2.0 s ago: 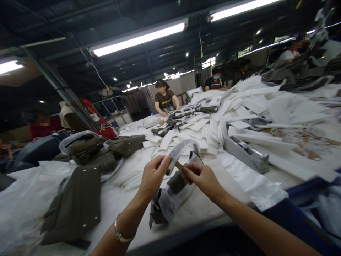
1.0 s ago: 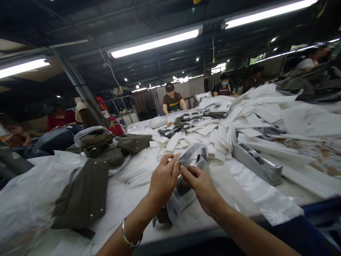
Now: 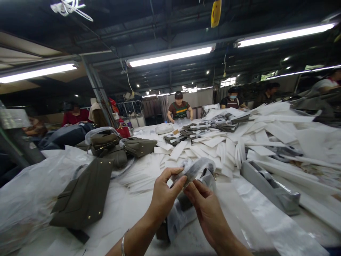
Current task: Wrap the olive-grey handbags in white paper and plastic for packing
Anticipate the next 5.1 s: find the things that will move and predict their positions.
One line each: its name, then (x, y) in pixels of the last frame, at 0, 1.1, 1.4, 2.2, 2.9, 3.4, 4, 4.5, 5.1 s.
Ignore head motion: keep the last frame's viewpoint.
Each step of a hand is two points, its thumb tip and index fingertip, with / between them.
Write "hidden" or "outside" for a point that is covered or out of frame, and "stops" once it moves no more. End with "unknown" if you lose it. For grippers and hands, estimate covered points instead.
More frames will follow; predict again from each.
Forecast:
olive-grey handbag wrapped in paper and plastic: (185, 199) (198, 185) (192, 201) (191, 197) (190, 195) (188, 198) (185, 198) (188, 196) (186, 186)
left hand: (184, 177)/(183, 172) (187, 192)/(189, 171) (185, 183)/(184, 172) (184, 181)/(177, 172) (183, 180)/(176, 172) (186, 183)/(183, 173) (186, 186)/(181, 171) (186, 186)/(181, 172) (186, 190)/(185, 177)
right hand: (189, 183)/(185, 179) (187, 179)/(186, 180) (189, 178)/(185, 178) (283, 176)/(283, 185) (298, 202)/(303, 209) (205, 190)/(211, 167) (191, 182)/(205, 161) (194, 185)/(210, 165) (189, 179)/(206, 162)

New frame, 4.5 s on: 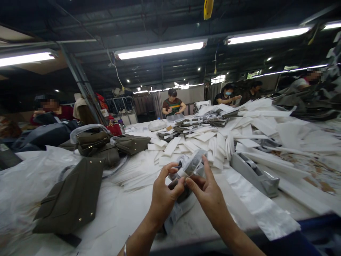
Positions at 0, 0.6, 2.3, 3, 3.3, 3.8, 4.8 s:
olive-grey handbag wrapped in paper and plastic: (184, 188) (182, 179) (190, 178) (186, 186) (183, 182) (186, 180) (183, 180)
left hand: (182, 179)/(176, 166) (181, 183)/(180, 171) (182, 178)/(176, 166) (186, 183)/(180, 165) (186, 183)/(178, 164) (185, 181)/(184, 166) (187, 183)/(183, 167)
right hand: (189, 177)/(203, 158) (185, 172)/(200, 155) (197, 183)/(196, 177) (196, 180)/(191, 175) (194, 184)/(191, 180) (194, 183)/(189, 182) (200, 184)/(198, 181)

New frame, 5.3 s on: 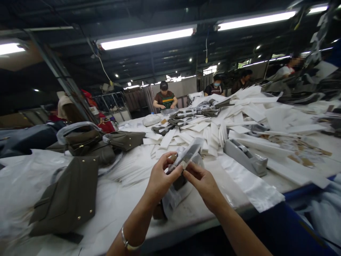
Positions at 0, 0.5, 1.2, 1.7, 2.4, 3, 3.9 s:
olive-grey handbag wrapped in paper and plastic: (177, 181) (181, 183) (183, 182) (179, 183) (177, 180) (181, 174) (186, 167)
left hand: (181, 167)/(177, 154) (179, 169)/(177, 154) (180, 171)/(184, 168) (170, 170)/(182, 166) (176, 166)/(174, 157) (180, 171)/(177, 164) (182, 179)/(183, 163)
right hand: (184, 171)/(179, 161) (183, 170)/(179, 165) (180, 168)/(177, 165) (179, 171)/(177, 166) (187, 174)/(181, 166) (184, 171)/(181, 166) (184, 169)/(186, 174)

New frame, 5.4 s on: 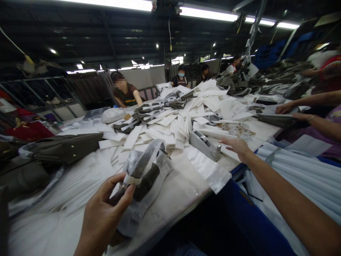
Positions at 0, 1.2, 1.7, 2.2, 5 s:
olive-grey handbag wrapped in paper and plastic: (143, 186) (153, 176) (152, 176) (149, 181) (142, 112)
olive-grey handbag with gold clasp: (69, 148) (69, 148) (69, 148) (69, 148) (76, 161)
left hand: (133, 185)/(126, 176) (131, 190)/(130, 180) (132, 193)/(133, 183) (119, 193)/(123, 180) (11, 160)/outside
right hand: (221, 139)/(219, 143) (134, 183)/(151, 150) (139, 186)/(163, 150) (139, 180)/(153, 150) (121, 223)/(139, 174)

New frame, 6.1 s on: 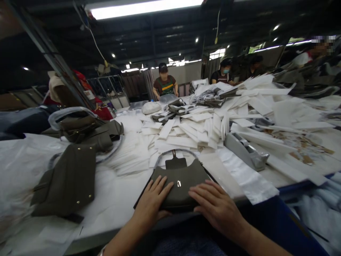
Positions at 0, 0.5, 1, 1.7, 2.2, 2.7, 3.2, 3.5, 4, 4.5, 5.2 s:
olive-grey handbag with gold clasp: (178, 185) (181, 189) (177, 191) (177, 191) (177, 194) (180, 194) (181, 191) stops
white wrapping paper sheet: hidden hidden hidden (139, 162) (160, 168) (172, 168) (176, 183) (177, 185) (177, 183) stops
left hand: (166, 214)/(173, 184) (173, 218)/(178, 198) (179, 219)/(181, 197) (177, 217)/(178, 196) (179, 217)/(181, 196) (179, 216)/(181, 196) (179, 218)/(181, 203) (178, 217)/(180, 201) (182, 202)/(185, 190) (178, 200)/(178, 185) (179, 200)/(177, 184)
right hand: (200, 205)/(188, 194) (197, 207)/(184, 192) (153, 166)/(144, 166) (157, 160)/(152, 162) (170, 186)/(163, 170) (186, 179)/(172, 175) (187, 213)/(174, 192) (192, 210)/(178, 199) (192, 213)/(178, 198) (186, 205)/(179, 190) (177, 195)/(172, 182)

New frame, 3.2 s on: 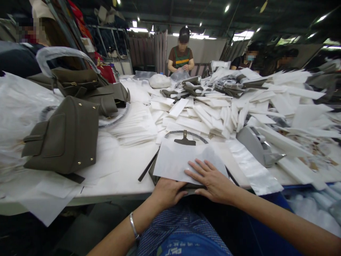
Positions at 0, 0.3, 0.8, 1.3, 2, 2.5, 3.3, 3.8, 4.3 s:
olive-grey handbag with gold clasp: (189, 171) (188, 170) (189, 168) (190, 168) (189, 168) (188, 166) (188, 154) (187, 153) (186, 158)
white wrapping paper sheet: (188, 162) (188, 165) (191, 163) (190, 163) (190, 162) (190, 164) (188, 154) (188, 155) (187, 160)
left hand: (185, 194)/(189, 181) (185, 193)/(187, 179) (198, 182)/(201, 171) (187, 178)/(188, 165) (189, 178)/(188, 164) (187, 179)/(188, 165) (182, 155)/(181, 150) (183, 155)/(178, 150) (179, 153)/(174, 156)
right hand: (196, 192)/(186, 171) (201, 189)/(189, 178) (201, 192)/(190, 177) (196, 185)/(189, 170) (188, 174)/(183, 161) (190, 175)/(183, 160) (197, 161)/(194, 149) (197, 155)/(195, 151) (192, 156)/(197, 157)

